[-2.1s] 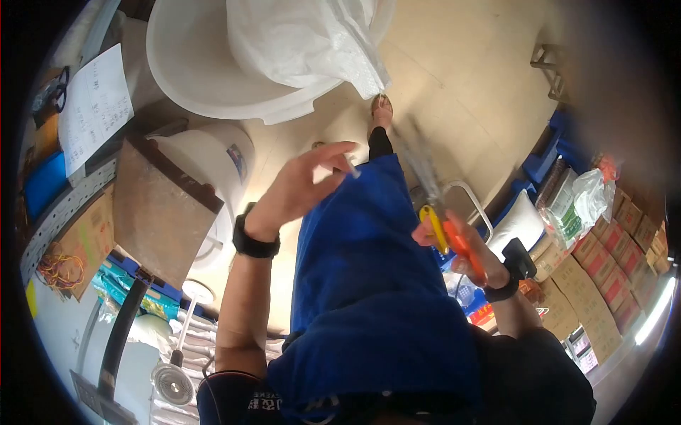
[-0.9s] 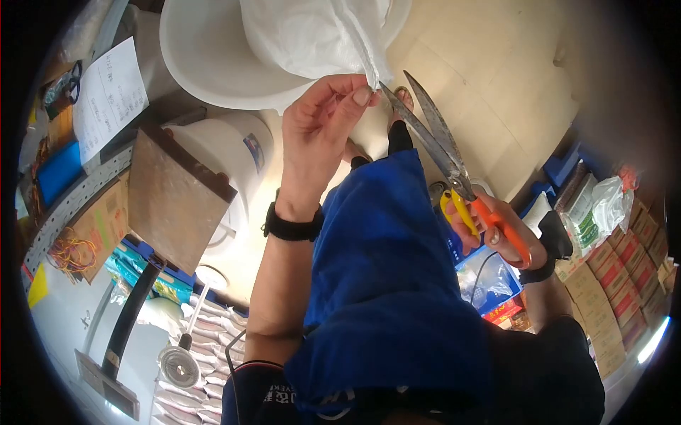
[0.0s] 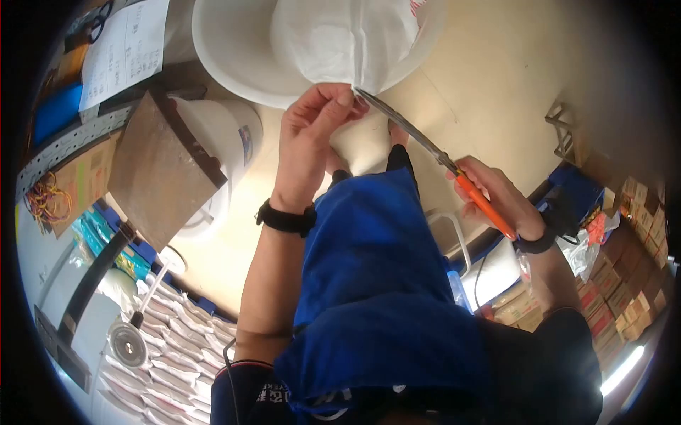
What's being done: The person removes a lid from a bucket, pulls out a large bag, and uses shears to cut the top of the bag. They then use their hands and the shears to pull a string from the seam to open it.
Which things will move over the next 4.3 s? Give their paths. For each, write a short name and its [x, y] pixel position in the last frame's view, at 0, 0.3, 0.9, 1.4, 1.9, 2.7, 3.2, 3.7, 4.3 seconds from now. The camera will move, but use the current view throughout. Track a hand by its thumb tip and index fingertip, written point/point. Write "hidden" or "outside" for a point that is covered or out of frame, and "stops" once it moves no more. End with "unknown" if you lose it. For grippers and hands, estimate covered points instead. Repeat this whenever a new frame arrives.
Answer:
shears with orange and yellow handles: [447, 163] [443, 141] [473, 115] [469, 103] [463, 86] [448, 112] [450, 97] [423, 114] [417, 120]
white woven bag with red logo: [346, 38] [345, 20] [345, 1] [355, 9] stops
left hand: [343, 94]/[358, 94] [329, 90]/[337, 82] [322, 105]/[328, 94] [353, 107]/[346, 98] [345, 111]/[341, 99] [338, 110]/[341, 100] [342, 108]/[345, 100] [334, 106]/[338, 97] [338, 112]/[340, 106]
right hand: [457, 206]/[452, 182] [462, 168]/[453, 163] [502, 144]/[492, 145] [503, 121]/[492, 120] [500, 119]/[499, 102] [497, 123]/[479, 134] [480, 137]/[472, 112] [452, 132]/[451, 140] [439, 150]/[459, 144]

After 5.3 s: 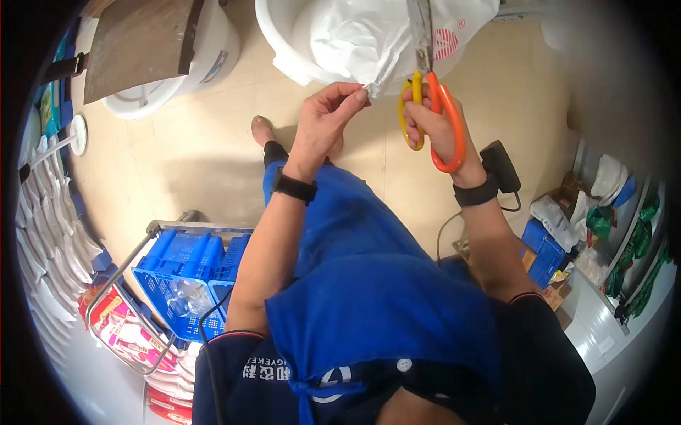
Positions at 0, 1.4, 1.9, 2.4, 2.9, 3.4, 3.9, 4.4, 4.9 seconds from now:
shears with orange and yellow handles: [424, 64] [428, 140] [431, 179] [427, 172] [413, 134] [494, 60] [436, 74] [422, 75] [436, 84]
white woven bag with red logo: [385, 37] [386, 45] [391, 50] [389, 52] [389, 49] [391, 41] [391, 54] [384, 54] [392, 45]
left hand: [360, 93]/[366, 90] [377, 100]/[381, 96] [382, 104]/[380, 95] [378, 100]/[377, 93] [364, 81]/[365, 77] [369, 100]/[369, 96] [380, 104]/[385, 99] [389, 105]/[388, 104] [365, 81]/[373, 84]
right hand: [410, 105]/[408, 101] [427, 166]/[419, 169] [433, 210]/[425, 203] [423, 206]/[425, 197] [406, 176]/[419, 158] [496, 85]/[463, 84] [417, 107]/[413, 111] [409, 110]/[409, 115] [420, 115]/[422, 123]

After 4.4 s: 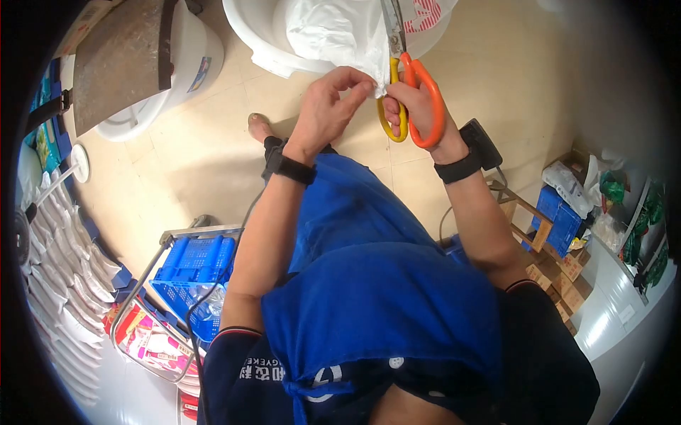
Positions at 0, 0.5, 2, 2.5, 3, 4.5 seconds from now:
shears with orange and yellow handles: [398, 48] [415, 55] [393, 44] [396, 49] [393, 45] [387, 43]
white woven bag with red logo: [353, 32] [359, 22] [367, 26] [361, 32] stops
left hand: [367, 85]/[368, 84] [335, 64]/[346, 66] [365, 80]/[365, 76] [363, 84]/[366, 82] [369, 80]/[371, 78] [365, 72]/[367, 74]
right hand: [390, 87]/[391, 93] [403, 91]/[407, 99] [385, 81]/[381, 81] [384, 85]/[379, 87] [380, 84]/[384, 83] [382, 76]/[380, 76]

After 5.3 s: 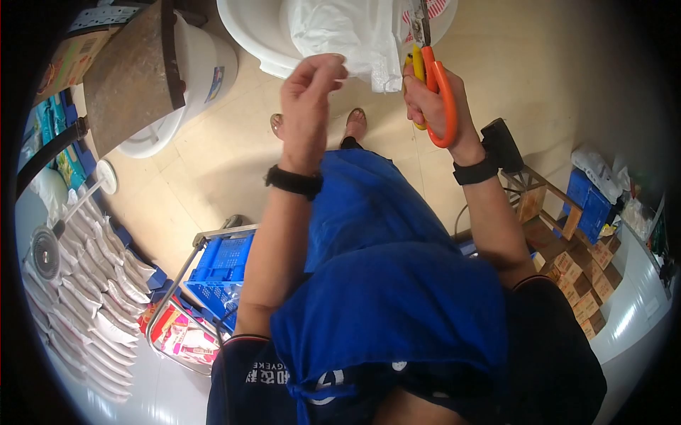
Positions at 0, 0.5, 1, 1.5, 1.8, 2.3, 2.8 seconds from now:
shears with orange and yellow handles: [422, 40] [415, 44] [412, 48] [408, 51] [396, 45] [387, 42] [386, 45]
left hand: [338, 64]/[345, 63] [380, 86]/[380, 72] [371, 119]/[368, 116] [344, 124]/[338, 113] [363, 90]/[363, 88] [351, 78]/[358, 79] [355, 77]/[361, 81]
right hand: [405, 76]/[403, 79] [399, 81]/[397, 86] [399, 89]/[398, 92] [396, 94]/[396, 96] [386, 91]/[384, 90] [379, 86]/[379, 87] [379, 85]/[379, 83]

